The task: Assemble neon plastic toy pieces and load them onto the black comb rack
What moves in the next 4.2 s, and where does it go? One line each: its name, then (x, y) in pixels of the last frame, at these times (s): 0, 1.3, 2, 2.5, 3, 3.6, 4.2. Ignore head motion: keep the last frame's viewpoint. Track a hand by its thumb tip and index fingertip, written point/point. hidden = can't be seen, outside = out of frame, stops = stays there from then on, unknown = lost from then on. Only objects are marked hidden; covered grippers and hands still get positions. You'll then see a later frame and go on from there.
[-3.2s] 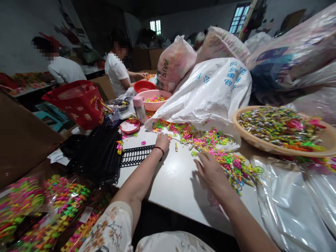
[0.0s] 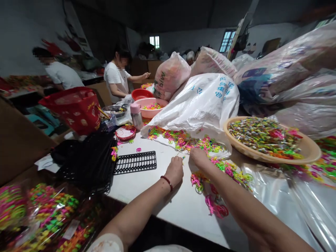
pink toy bicycle with an orange wheel: hidden hidden (170, 145) (169, 168) (181, 196) (172, 184) (175, 186)
handful of small wrapped sticks: hidden (174, 200) (177, 199) (187, 189) (195, 187) (191, 182) (196, 190)
left hand: (180, 167)/(183, 165) (167, 110)/(167, 114) (173, 146)/(169, 144) (171, 174)/(169, 168) (180, 186)/(183, 193) (173, 175)/(170, 184) (177, 177)/(174, 182)

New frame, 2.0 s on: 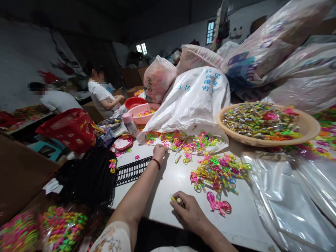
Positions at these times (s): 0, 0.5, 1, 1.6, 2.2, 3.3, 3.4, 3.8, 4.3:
pink toy bicycle with an orange wheel: (166, 146) (165, 171) (179, 196) (169, 186) (172, 187) (176, 189) stops
handful of small wrapped sticks: (176, 200) (185, 189) (191, 185) (187, 181) (192, 188) (191, 192) (192, 195) (188, 199) (187, 200)
left hand: (170, 147)/(165, 146) (167, 176)/(166, 171) (176, 187)/(181, 193) (168, 176)/(168, 186) (171, 178)/(171, 183) (174, 180)/(174, 184) (175, 179)/(175, 184) (175, 177)/(174, 186) (177, 177)/(175, 185)
right hand: (171, 199)/(174, 204) (178, 188)/(179, 191) (182, 183)/(185, 186) (181, 184)/(180, 180) (184, 187)/(187, 187) (181, 191)/(181, 185) (181, 193)/(180, 186) (181, 193)/(176, 188) (181, 196)/(175, 191)

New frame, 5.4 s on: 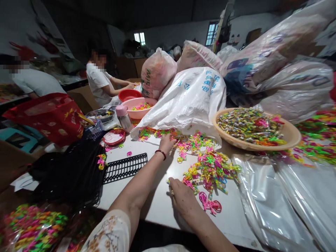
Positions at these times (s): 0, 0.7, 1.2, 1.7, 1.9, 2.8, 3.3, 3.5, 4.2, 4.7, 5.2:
pink toy bicycle with yellow and green wheels: (175, 142) (168, 171) (164, 187) (164, 178) (164, 178) (167, 185) (169, 189) (170, 188) hidden hidden hidden
handful of small wrapped sticks: (170, 184) (182, 176) (174, 180) (178, 184) (179, 186) (183, 189) (184, 192) (183, 196) (208, 182) hidden hidden
left hand: (175, 140)/(173, 138) (164, 163)/(161, 165) (164, 174)/(170, 183) (162, 171)/(167, 172) (165, 174)/(165, 171) (168, 176)/(165, 174) (170, 177)/(168, 176) (170, 178)/(169, 178) (179, 146)/(179, 146) (174, 169)/(174, 172) (172, 144)/(176, 139)
right hand: (177, 191)/(169, 182) (173, 173)/(174, 175) (179, 191)/(167, 180) (180, 191)/(169, 171) (176, 186)/(172, 173) (173, 184)/(171, 185) (173, 188)/(170, 186) (173, 192)/(170, 190) (206, 181)/(203, 172) (181, 176)/(173, 165) (179, 172)/(174, 173)

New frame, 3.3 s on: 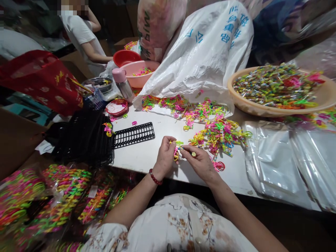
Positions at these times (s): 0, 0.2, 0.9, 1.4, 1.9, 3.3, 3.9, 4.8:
pink toy bicycle with a lime wheel: hidden hidden hidden hidden (182, 105) (177, 152) (180, 153) (180, 155)
handful of small wrapped sticks: (192, 153) (191, 157) (218, 145) hidden hidden (195, 147) (193, 156) (190, 163)
left hand: (178, 141)/(176, 141) (177, 142)/(176, 143) (187, 114)/(186, 114) (181, 136)/(180, 139) (179, 112)/(183, 107) (178, 139)/(176, 145) (179, 141)/(178, 145) (182, 143)/(180, 150)
right hand: (182, 150)/(178, 149) (182, 154)/(177, 152) (216, 144)/(213, 136) (188, 142)/(180, 132) (186, 138)/(182, 139) (186, 148)/(188, 150) (184, 153)/(186, 158) (186, 159)/(181, 159)

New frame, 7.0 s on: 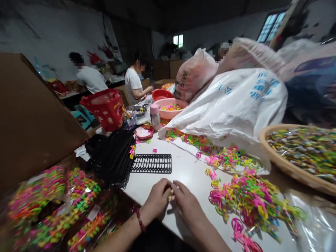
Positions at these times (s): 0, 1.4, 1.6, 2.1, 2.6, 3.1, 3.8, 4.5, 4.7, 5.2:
green toy bicycle: hidden (185, 152) (183, 158) (186, 172) (181, 172) (185, 179) (176, 172) (182, 176) (180, 176) (179, 178)
yellow toy bicycle with green wheels: hidden (188, 149) (186, 154) (194, 172) (190, 175) (192, 179) (183, 171) (187, 172) stops
bunch of silver-wrapped sticks: (171, 193) (195, 180) (198, 180) (198, 180) (201, 179) (199, 181) (196, 181) (194, 181) (195, 181) (197, 182)
left hand: (170, 188)/(173, 190) (183, 154)/(182, 150) (181, 158)/(180, 155) (191, 178)/(187, 171) (187, 179)/(184, 171) (186, 182)/(183, 172) (177, 178)/(175, 169) (180, 179)/(180, 176) (179, 178)/(178, 175) (179, 180)/(176, 176)
right hand: (181, 198)/(170, 182) (189, 178)/(188, 178) (190, 177)/(193, 181) stops

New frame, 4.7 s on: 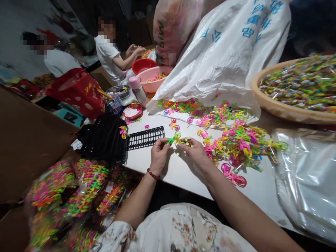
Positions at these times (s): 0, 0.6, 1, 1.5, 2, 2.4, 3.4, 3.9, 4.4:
green toy bicycle: (172, 141) (171, 143) (175, 143) (168, 146) (169, 148) (164, 145) (164, 153) (173, 159) (182, 162)
yellow toy bicycle with green wheels: (177, 137) (176, 138) (179, 144) (174, 149) (174, 153) (182, 137) (182, 131) stops
bunch of silver-wrapped sticks: (186, 142) (188, 142) (191, 151) (185, 149) (184, 150) (192, 143) (180, 155) (186, 162) (191, 169)
left hand: (171, 143)/(170, 141) (171, 145)/(168, 143) (170, 149)/(173, 145) (167, 149)/(172, 143) (173, 149)/(171, 141) (164, 140)/(164, 144) (163, 142)/(163, 147) (172, 148)/(173, 152) (183, 149)/(181, 156)
right hand: (177, 144)/(180, 142) (179, 143)/(181, 144) (180, 144)/(181, 145) (175, 150)/(176, 153) (173, 153)/(173, 157) (181, 140)/(182, 142) (171, 156)/(172, 156) (175, 164)/(181, 171) (186, 170)/(183, 172)

